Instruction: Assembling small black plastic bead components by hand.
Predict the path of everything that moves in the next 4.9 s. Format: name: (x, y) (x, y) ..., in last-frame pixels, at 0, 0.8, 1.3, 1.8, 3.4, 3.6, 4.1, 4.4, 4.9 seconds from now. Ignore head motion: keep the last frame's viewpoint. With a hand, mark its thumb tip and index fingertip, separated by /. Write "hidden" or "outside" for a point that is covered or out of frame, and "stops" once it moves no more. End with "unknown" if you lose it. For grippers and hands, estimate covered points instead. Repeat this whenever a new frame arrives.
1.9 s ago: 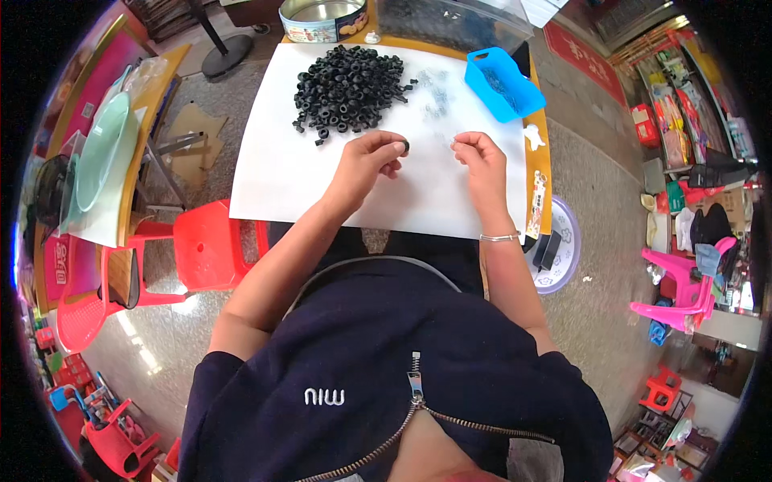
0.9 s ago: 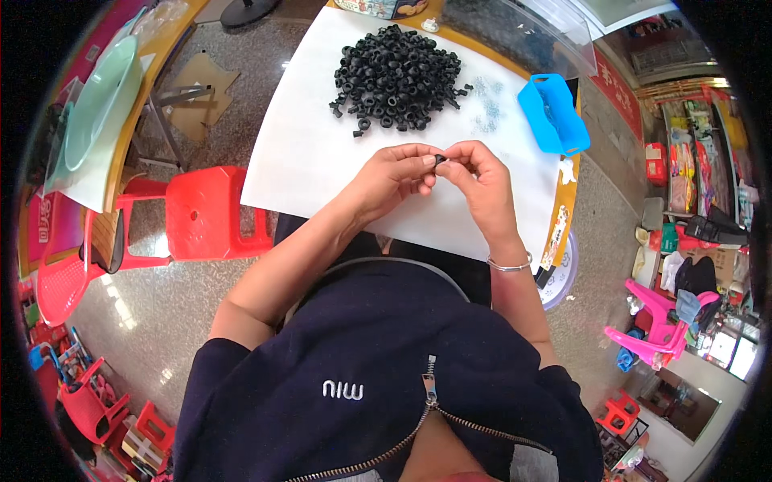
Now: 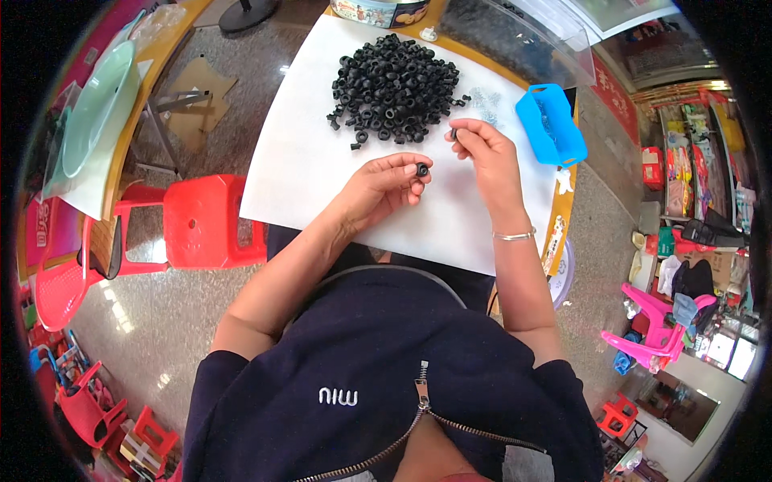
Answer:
black plastic ring bead: (422, 170) (420, 165) (422, 167) (424, 169) hidden (419, 171) (554, 21) hidden hidden
small black plastic insert: (454, 134) (434, 164) (431, 166) hidden hidden hidden hidden hidden hidden
left hand: (413, 166)/(429, 163) (410, 164)/(425, 158) (413, 165)/(426, 160) (418, 170)/(426, 164) (424, 189)/(430, 200) (409, 158)/(426, 174) (395, 132)/(427, 148) (398, 132)/(432, 149) (400, 135)/(433, 150)
right hand: (461, 133)/(451, 124) (442, 170)/(438, 160) (438, 171)/(435, 160) (438, 175)/(436, 165) (422, 174)/(414, 173) (424, 180)/(423, 162) (559, 24)/(566, 18) (457, 116)/(460, 108) (427, 122)/(432, 113)

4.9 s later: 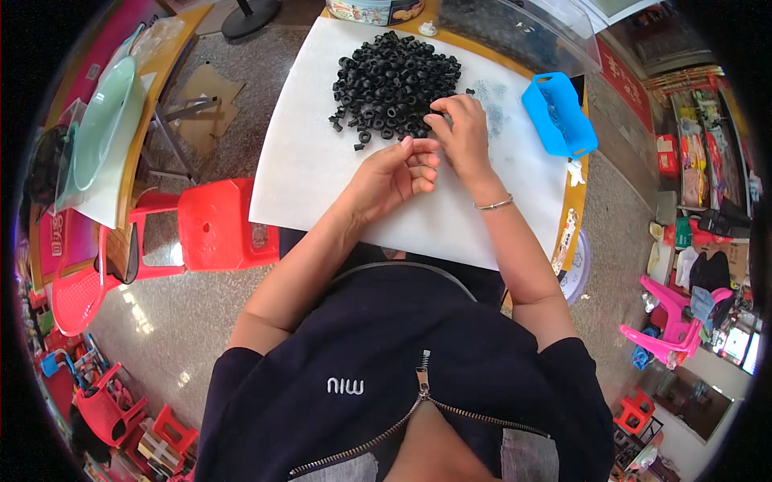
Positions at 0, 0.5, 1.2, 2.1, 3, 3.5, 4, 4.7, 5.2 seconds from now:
small black plastic insert: hidden hidden hidden hidden (427, 127) (437, 131) (435, 155) (440, 157) hidden
left hand: (403, 134)/(437, 147) (408, 142)/(429, 146) (408, 148)/(426, 147) (418, 154)/(430, 154) (423, 159)/(433, 158) (422, 158)/(433, 156) (419, 155)/(429, 154) (422, 157)/(433, 150) (424, 162)/(434, 157)
right hand: (431, 118)/(435, 110) (426, 157)/(428, 143) (514, 168)/(516, 161) (434, 164)/(434, 156) (435, 131)/(431, 121) (443, 136)/(439, 124) (442, 162)/(437, 149) (448, 162)/(447, 155) (448, 166)/(443, 155)

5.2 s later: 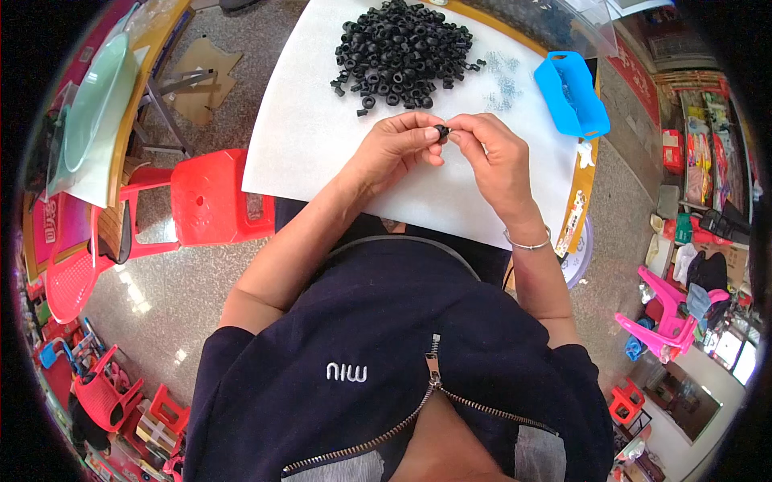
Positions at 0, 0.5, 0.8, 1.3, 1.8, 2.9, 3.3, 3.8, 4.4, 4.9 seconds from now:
black plastic ring bead: (442, 130) (443, 135) (444, 136) (447, 142) hidden hidden hidden hidden (448, 145) (459, 146)
left hand: (432, 130)/(443, 126) (433, 132)/(442, 130) (435, 133)/(444, 131) (441, 139)/(447, 133) (441, 143)/(447, 139) (437, 142)/(449, 141) (438, 138)/(449, 134) (434, 140)/(443, 140) (441, 139)/(452, 142) (448, 140)/(457, 139)
right hand: (458, 135)/(454, 124) (460, 138)/(455, 126) (462, 139)/(456, 128) (459, 145)/(453, 134) (459, 152)/(452, 142) (450, 156)/(450, 143) (452, 148)/(450, 135) (434, 129)/(423, 121) (451, 153)/(447, 132) (469, 154)/(464, 136)

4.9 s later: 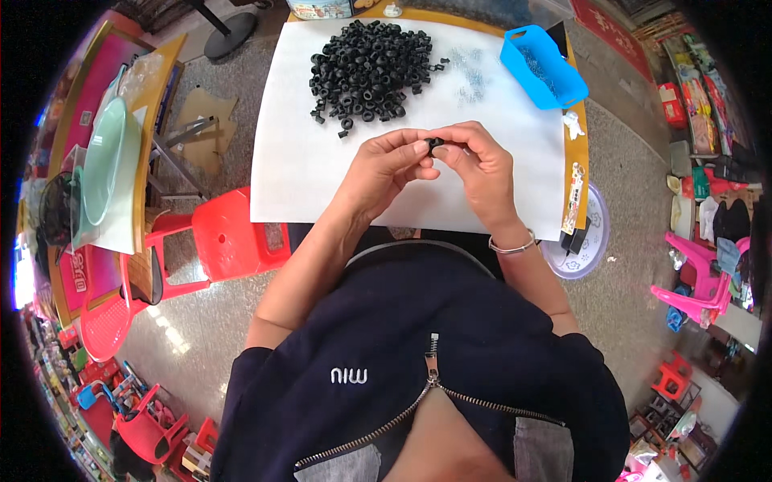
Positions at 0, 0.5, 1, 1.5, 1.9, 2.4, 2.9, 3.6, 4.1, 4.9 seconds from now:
left hand: (422, 142)/(432, 139) (421, 145)/(437, 143) (426, 145)/(441, 142) (426, 145)/(440, 143) (425, 149)/(435, 141) (422, 148)/(435, 150) (423, 160)/(436, 166) (411, 122)/(430, 139) (394, 120)/(417, 124) (397, 125)/(417, 127)
right hand: (444, 150)/(433, 134) (454, 150)/(441, 138) (462, 152)/(446, 133) (456, 154)/(444, 137) (450, 156)/(441, 141) (434, 163)/(429, 149) (435, 168)/(432, 154) (423, 139)/(414, 137) outside (416, 93)/(420, 84)

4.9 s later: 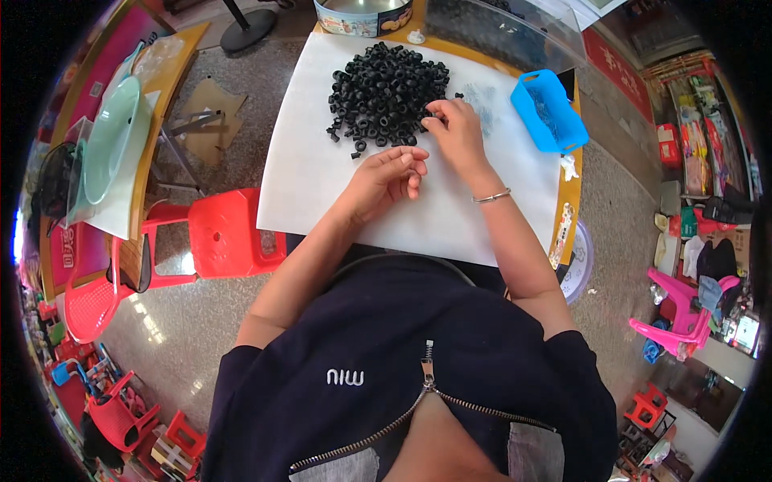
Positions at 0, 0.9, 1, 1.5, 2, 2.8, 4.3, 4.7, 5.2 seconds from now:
black plastic ring bead: hidden (416, 151) (420, 156) (419, 171) (415, 165) (425, 172) stops
small black plastic insert: hidden hidden hidden (454, 144) (454, 144) (454, 144) (433, 164) (429, 166) hidden
left hand: (408, 153)/(426, 157) (407, 154)/(415, 148) (411, 157)/(417, 153) (410, 167)/(418, 159) (409, 166)/(417, 154) (419, 172)/(429, 166) (410, 161)/(422, 156) (413, 163)/(424, 156) (416, 164)/(425, 160)
right hand: (428, 122)/(433, 114) (426, 161)/(422, 147) (428, 165)/(420, 151) (447, 174)/(442, 162) (487, 179)/(489, 172) (430, 175)/(437, 173) (440, 171)/(436, 161) stops

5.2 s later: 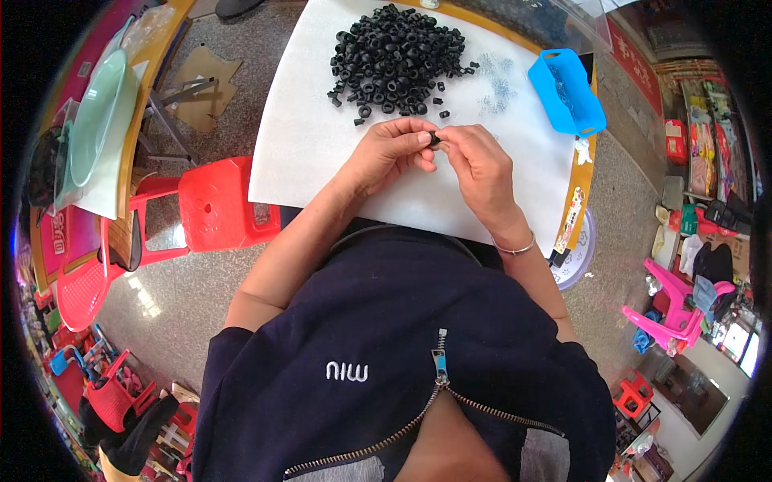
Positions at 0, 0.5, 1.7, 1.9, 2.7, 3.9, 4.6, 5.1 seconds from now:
black plastic ring bead: (433, 139) (434, 140) hidden hidden hidden (475, 146) hidden hidden
left hand: (424, 134)/(434, 130) (427, 135)/(438, 134) (429, 143)/(440, 140) (437, 147)/(449, 157) (436, 137)/(450, 141) (469, 144)/(478, 138) (480, 123)/(484, 162) (510, 163)/(502, 178)
right hand: (451, 147)/(444, 133) (442, 149)/(439, 132) (448, 151)/(439, 139) (447, 141)/(432, 135) (451, 149)/(449, 133) (491, 153)/(483, 141) (493, 147)/(492, 136) (522, 145)/(485, 130)

